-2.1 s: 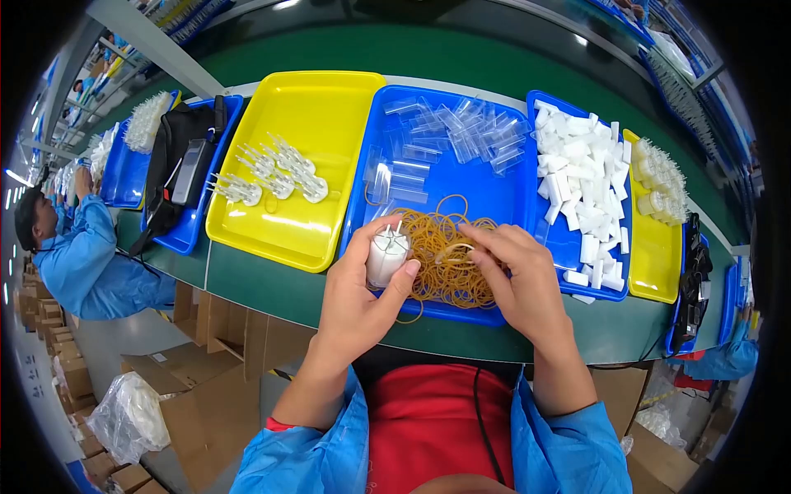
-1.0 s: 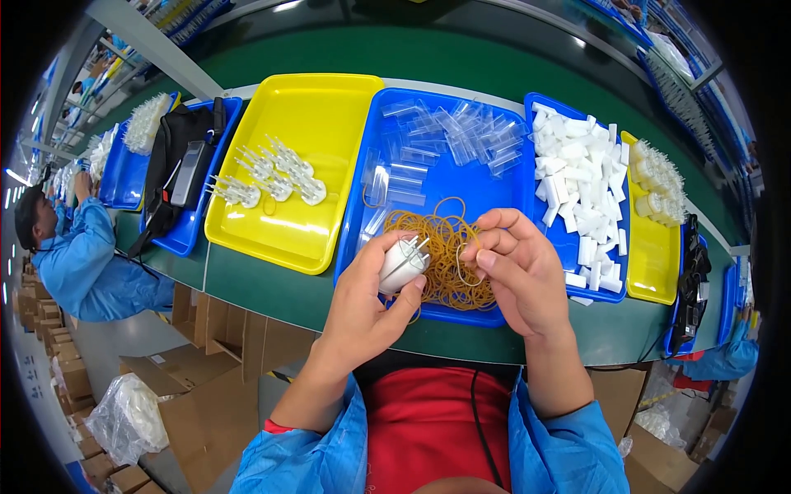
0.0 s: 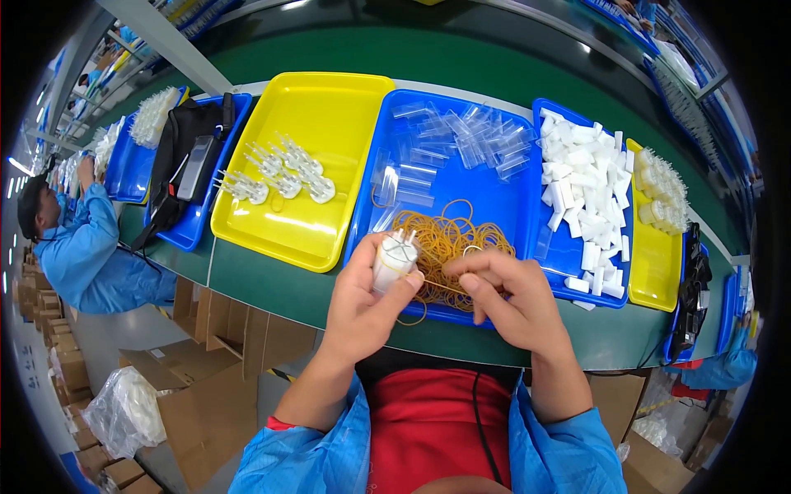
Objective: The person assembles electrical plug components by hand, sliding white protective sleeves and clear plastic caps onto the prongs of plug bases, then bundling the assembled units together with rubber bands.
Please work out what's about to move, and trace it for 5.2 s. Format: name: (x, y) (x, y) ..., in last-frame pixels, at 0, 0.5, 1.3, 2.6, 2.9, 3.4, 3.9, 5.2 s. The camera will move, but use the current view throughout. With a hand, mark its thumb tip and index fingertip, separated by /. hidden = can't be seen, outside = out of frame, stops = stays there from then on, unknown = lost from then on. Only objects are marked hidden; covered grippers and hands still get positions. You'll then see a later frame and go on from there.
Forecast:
white plug assembly with sleeves: (394, 261) (384, 265) (426, 282) (458, 284) (448, 280) (651, 202) stops
tan rubber band: (442, 285) (446, 264) (433, 279) (444, 296) (427, 293) (646, 205) hidden hidden
white pronged plug base: (256, 193) (256, 193) (256, 193) (256, 193) (256, 193) (256, 193) (256, 193) (271, 199)
left hand: (417, 276)/(408, 243) (410, 285)/(395, 236) (421, 294)/(418, 247) (464, 305)/(431, 218) (451, 322)/(422, 217) (281, 240)/(257, 205) (270, 234)/(259, 208) (272, 200)/(234, 158)
right hand: (459, 284)/(452, 269) (502, 272)/(445, 236) (421, 298)/(423, 255) (440, 317)/(440, 263) (427, 327)/(429, 269) (632, 208)/(646, 217) (636, 215)/(645, 216) (552, 270)/(559, 247)

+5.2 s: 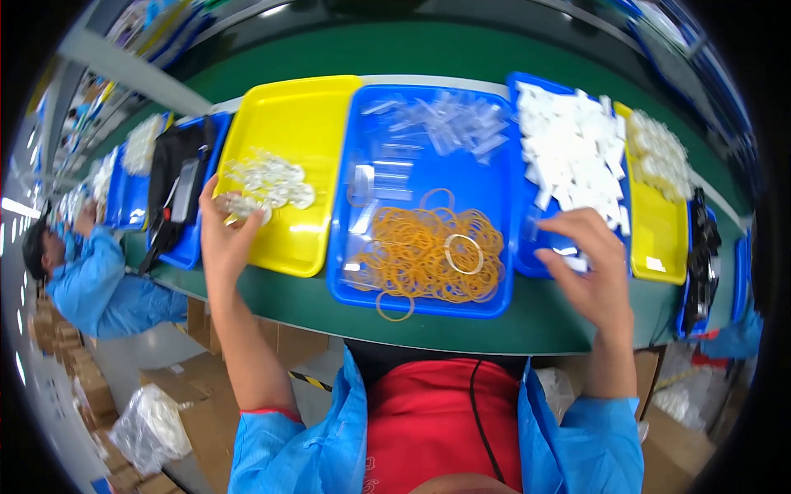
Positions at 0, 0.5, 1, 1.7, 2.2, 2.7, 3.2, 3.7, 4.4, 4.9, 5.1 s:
white pronged plug base: (237, 205) (278, 236) (255, 238) (412, 251) (426, 254) (429, 257) (431, 258) (438, 258) (441, 254) (445, 261) (451, 259)
white pronged plug base: (257, 212) (301, 232) stops
white protective sleeve: hidden hidden (543, 209) (507, 246) (491, 247) (488, 244) (489, 242) (485, 243) (459, 259) (458, 270) (451, 269)
left hand: (259, 212)/(219, 177) (279, 259)/(272, 222) (265, 247)/(252, 225) (416, 269)/(399, 234) (416, 272)/(411, 237) (414, 272)/(413, 242) (419, 278)/(415, 245) (429, 282)/(423, 247) (441, 280)/(415, 230) (435, 283)/(426, 255) (440, 283)/(438, 261)
right hand: (543, 253)/(548, 229) (555, 242)/(546, 216) (552, 218)/(544, 201) (510, 251)/(522, 227) (502, 255)/(497, 242) (499, 251)/(495, 230) (500, 246)/(496, 225) (497, 246)/(490, 226) (477, 260)/(472, 251) (458, 284)/(456, 260) (456, 285)/(456, 261)

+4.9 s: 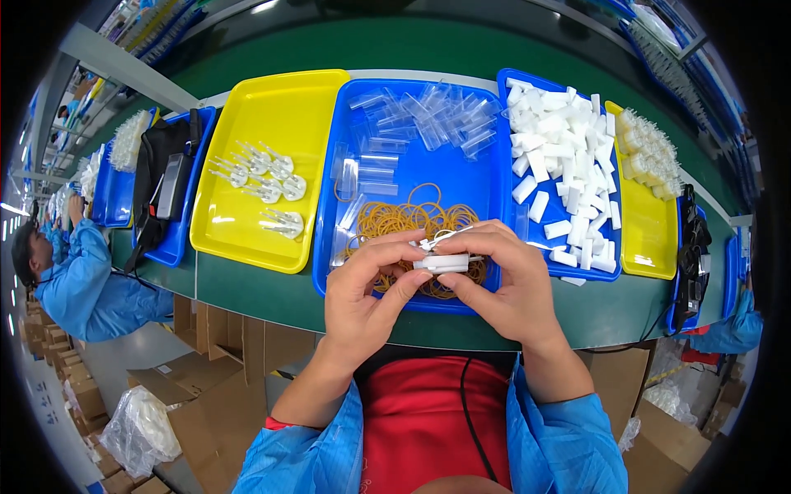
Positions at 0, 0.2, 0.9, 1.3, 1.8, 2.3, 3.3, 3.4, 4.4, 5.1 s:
white pronged plug base: (433, 253) (437, 251) (415, 243) (421, 246) (419, 251) (418, 251) (425, 257) (425, 257) (431, 263) (415, 249)
white protective sleeve: (446, 263) (439, 262) (424, 248) (430, 252) (429, 258) (429, 256) (434, 263) (434, 263) (435, 271) (424, 255)
white protective sleeve: (538, 206) (538, 206) (540, 222) (500, 236) (481, 230) (479, 237) (467, 249) (465, 247) (437, 260) (420, 245)
white protective sleeve: (524, 189) (524, 189) (524, 189) (524, 189) (524, 189) (524, 189) (524, 189) (524, 189) (524, 189) (528, 212)
left hand: (422, 277)/(414, 248) (427, 277)/(426, 254) (406, 267)/(394, 226) (409, 269)/(397, 232) (410, 274)/(397, 237) (405, 276)/(395, 237) (418, 279)/(412, 246) (418, 279)/(411, 245) (428, 282)/(428, 249) (405, 272)/(399, 241)
right hand: (446, 277)/(443, 252) (444, 278)/(443, 253) (542, 227)/(536, 193) (507, 241)/(504, 216) (486, 244)/(484, 229) (484, 247)/(482, 229) (487, 254)/(474, 246) (485, 254)/(472, 246) (456, 260)/(452, 248) (524, 221)/(528, 199)

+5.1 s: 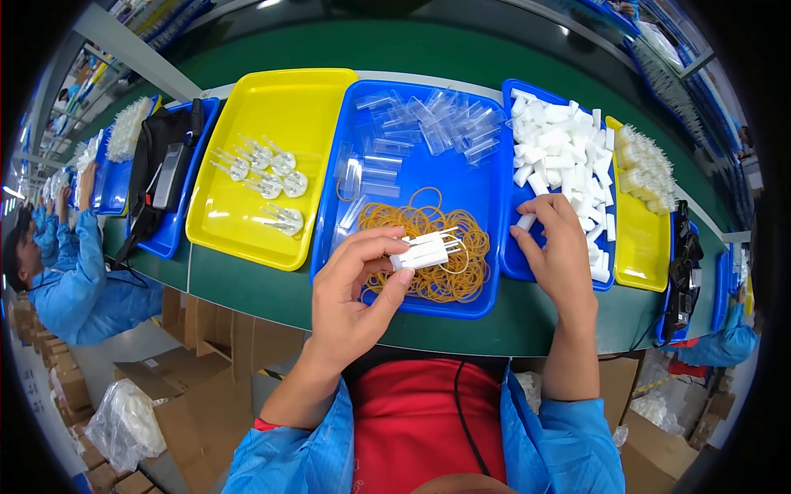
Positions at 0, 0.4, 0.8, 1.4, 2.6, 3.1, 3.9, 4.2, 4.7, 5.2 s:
white pronged plug base: (417, 252) (416, 249) (418, 251) (415, 255) (424, 257) (431, 260) (427, 262) (432, 262) (419, 260) (422, 249)
white protective sleeve: (526, 221) (516, 225) (494, 232) (474, 258) (463, 252) (454, 257) (438, 260) (439, 260) (428, 261) (430, 256)
left hand: (405, 275)/(401, 243) (402, 275)/(397, 238) (405, 276)/(407, 251) (402, 272)/(399, 245) (410, 278)/(410, 255) (418, 282)/(422, 255) (415, 277)/(418, 248) (417, 277)/(422, 245) (403, 278)/(407, 251) (405, 272)/(403, 237)
right hand: (522, 230)/(527, 209) (519, 238)/(517, 204) (493, 243)/(489, 219) (486, 256)/(481, 243) (481, 258)/(470, 241) (468, 263)/(458, 245) (455, 269)/(461, 245) (453, 272)/(453, 247) (510, 240)/(516, 213) (536, 221)/(543, 199)

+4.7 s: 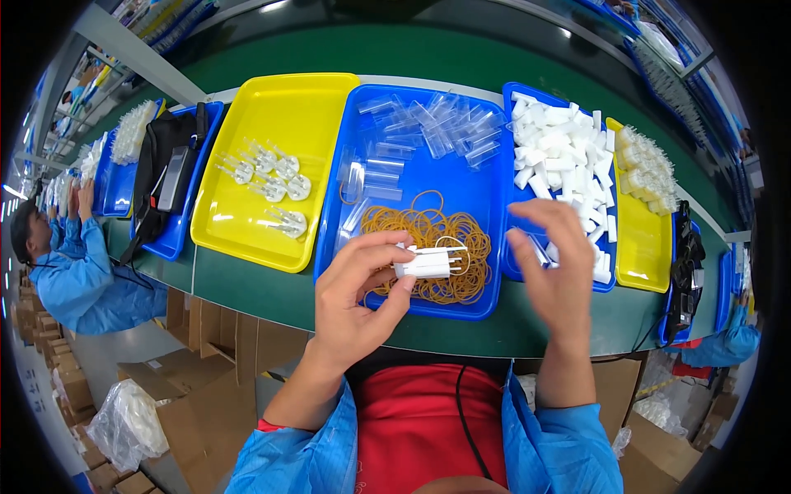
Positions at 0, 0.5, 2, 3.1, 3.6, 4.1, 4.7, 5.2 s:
white protective sleeve: hidden hidden (473, 258) (438, 267) (427, 256) (421, 258) (427, 267) (428, 270)
white protective sleeve: hidden hidden hidden hidden (538, 173) (493, 237) (488, 246) (480, 244)
left hand: (404, 280)/(408, 253) (406, 274)/(404, 239) (398, 276)/(393, 236) (422, 286)/(419, 252) (402, 277)/(403, 249) (399, 274)/(391, 232) (402, 281)/(399, 244) (402, 286)/(403, 249)
right hand: (510, 242)/(516, 215) (536, 222)/(543, 200) (479, 268)/(474, 250) (437, 281)/(429, 258) (538, 208)/(539, 178) (498, 253)/(508, 237) (496, 248)/(494, 236) (485, 252)/(478, 230)

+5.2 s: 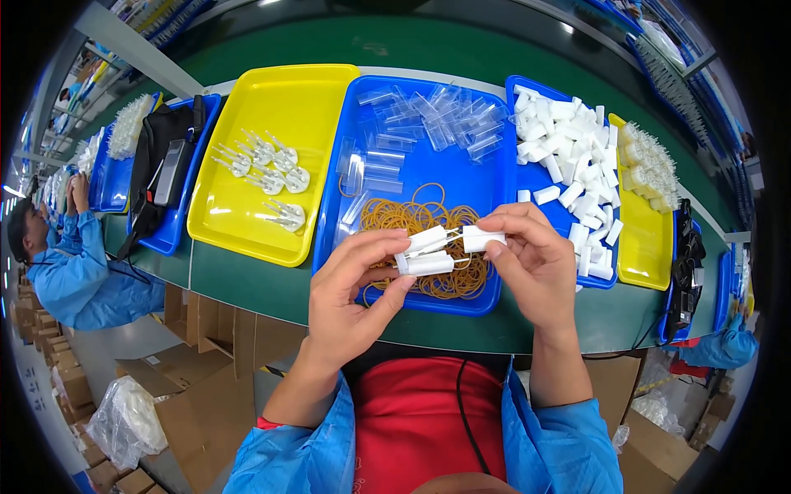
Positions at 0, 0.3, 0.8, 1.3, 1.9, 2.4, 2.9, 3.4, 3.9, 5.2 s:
white pronged plug base: (421, 253) (424, 257) (429, 257) (427, 256) (430, 257) (424, 267) (420, 269) (395, 242) (411, 254) (405, 264)
white protective sleeve: (483, 238) (486, 239) (472, 249) (467, 249) (440, 264) (428, 261) (423, 266) (400, 240) (416, 254) (410, 263)
clear plastic cap: (536, 250) (536, 250) (536, 250) (536, 250) (536, 250) (536, 250) (536, 250) (554, 254) (491, 254) (458, 263)
left hand: (403, 281)/(405, 242) (406, 283)/(409, 243) (415, 283)/(419, 241) (413, 281)/(416, 238) (421, 284)/(430, 242) (405, 281)/(412, 244) (410, 289)/(405, 241) (389, 263)/(382, 218) (408, 275)/(404, 234) (411, 277)/(405, 251)
right hand: (488, 247)/(481, 224) (492, 247)/(484, 225) (480, 251)/(469, 233) (472, 254)/(462, 234) (446, 264)/(437, 248) (432, 297)/(432, 238) (431, 278)/(430, 243) (541, 254)/(541, 238) (496, 266)/(505, 233) (460, 274)/(460, 249)

